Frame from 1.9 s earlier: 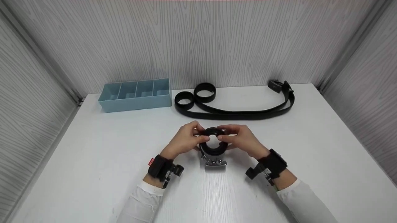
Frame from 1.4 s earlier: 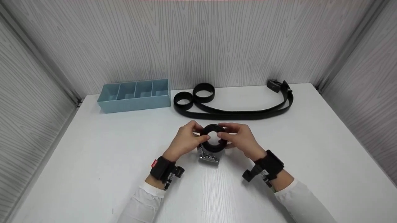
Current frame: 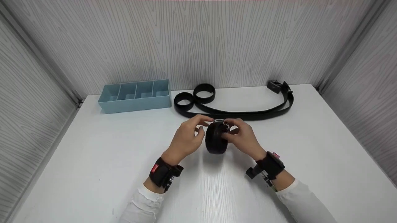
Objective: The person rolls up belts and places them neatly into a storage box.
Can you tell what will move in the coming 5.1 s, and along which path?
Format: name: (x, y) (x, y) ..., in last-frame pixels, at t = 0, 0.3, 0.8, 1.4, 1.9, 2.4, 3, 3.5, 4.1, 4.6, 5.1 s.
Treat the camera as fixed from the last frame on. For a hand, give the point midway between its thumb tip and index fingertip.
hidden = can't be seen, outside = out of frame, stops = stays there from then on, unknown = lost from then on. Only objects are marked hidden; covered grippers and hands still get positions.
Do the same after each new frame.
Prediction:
black belt with silver buckle: (216, 137) (212, 143) (212, 137) (148, 84) (129, 86) (129, 92) (124, 95) stops
black belt with dark buckle: (230, 117) (230, 117) (230, 117) (230, 117) (230, 117) (230, 117) (229, 117) (216, 130) (219, 155) (218, 155) (219, 143)
left hand: (206, 122) (209, 128) (212, 125) (145, 74) (123, 78) (125, 86) (182, 97) (195, 124) (203, 133) (197, 128) (204, 128)
right hand: (219, 125) (215, 128) (215, 126) (216, 125) (214, 127) (213, 129) (215, 129) (218, 126) (217, 135) (216, 142) (221, 134)

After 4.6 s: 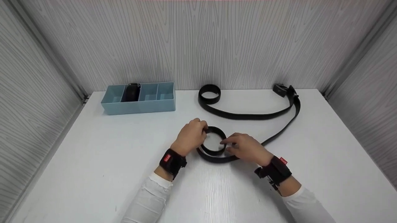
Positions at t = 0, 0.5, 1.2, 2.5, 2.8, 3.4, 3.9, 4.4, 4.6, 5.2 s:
black belt with dark buckle: (222, 156) (223, 145) (224, 142) (226, 148) (227, 145) (223, 141) (223, 148) (223, 143) (223, 149) (223, 142)
left hand: (202, 128) (209, 129) (218, 136) (214, 127) (215, 132) (213, 129) (214, 133) (213, 131) (214, 134) (214, 130)
right hand: (220, 143) (226, 135) (228, 126) (224, 133) (226, 131) (223, 127) (221, 132) (223, 128) (222, 132) (225, 126)

